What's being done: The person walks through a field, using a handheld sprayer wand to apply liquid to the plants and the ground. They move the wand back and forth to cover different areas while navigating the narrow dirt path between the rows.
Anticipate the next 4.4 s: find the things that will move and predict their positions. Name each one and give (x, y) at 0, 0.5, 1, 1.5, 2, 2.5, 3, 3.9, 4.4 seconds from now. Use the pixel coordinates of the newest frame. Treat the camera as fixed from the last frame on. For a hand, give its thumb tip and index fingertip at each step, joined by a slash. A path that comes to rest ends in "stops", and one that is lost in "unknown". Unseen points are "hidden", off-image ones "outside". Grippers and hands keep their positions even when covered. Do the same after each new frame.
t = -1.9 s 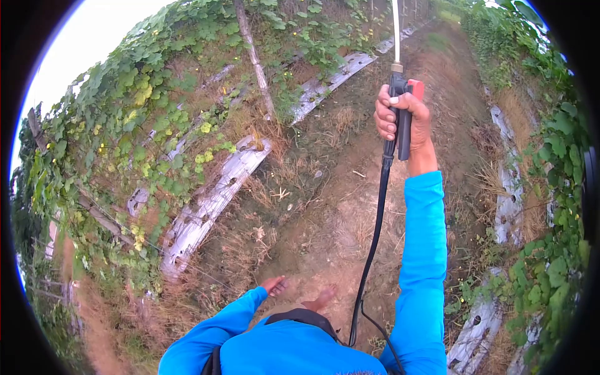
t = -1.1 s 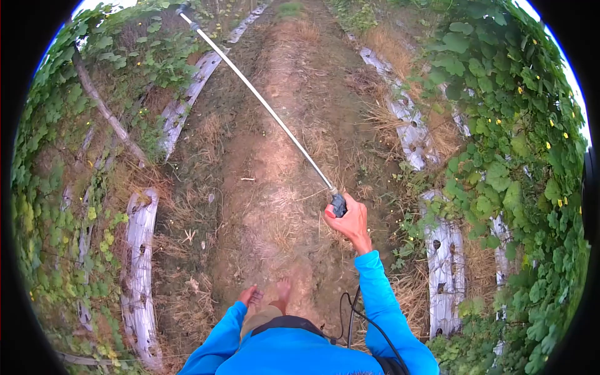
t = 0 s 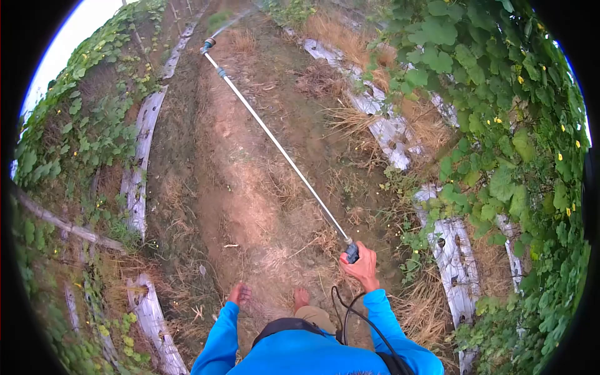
metal sprayer wand with black and red handle: (284, 153) (273, 104) (235, 83) (235, 37) (208, 40) (197, 38) (167, 36) (144, 16) outside
left hand: (240, 281)/(250, 289) (226, 259)/(239, 269) (222, 222)/(233, 232) (198, 188)/(210, 195) (191, 171)/(201, 180) (193, 154)/(203, 161) (188, 131)/(199, 136) (172, 129)/(183, 130) (173, 115)/(184, 118)
right hand: (344, 256)/(355, 253) (339, 198)/(348, 195) (287, 145)/(297, 142) (242, 103)/(249, 98) (237, 76)/(244, 71) (221, 72)/(224, 69) (192, 55)/(191, 61) (160, 15)/(157, 22) (155, 0)/(156, 4)

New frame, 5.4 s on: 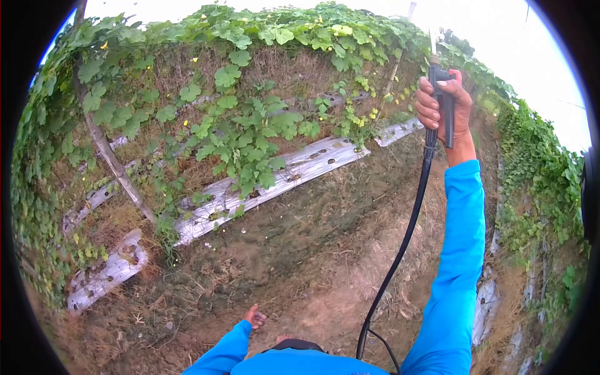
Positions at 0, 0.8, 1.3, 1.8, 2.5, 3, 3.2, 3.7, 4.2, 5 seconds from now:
metal sprayer wand with black and red handle: (434, 52) (412, 45) (433, 63) (481, 123) (506, 164) (495, 162) (493, 182) (449, 204) (378, 162) (499, 222)
left hand: (256, 302)/(265, 317) (241, 307)/(255, 322) (247, 307)/(261, 321) (251, 309)/(263, 324) (265, 310)/(274, 325) (260, 308)/(269, 323) (260, 307)/(268, 323) (279, 304)/(283, 321) (293, 298)/(292, 316) (355, 252)/(351, 270)
right hand: (444, 82)/(435, 91) (406, 66)/(407, 76) (426, 91)/(425, 101) (492, 165)/(480, 173) (460, 265)/(456, 257) (438, 342)/(426, 335) (430, 344)/(420, 335) (403, 317)/(413, 314) (399, 303)/(410, 291) (470, 299)/(475, 302)

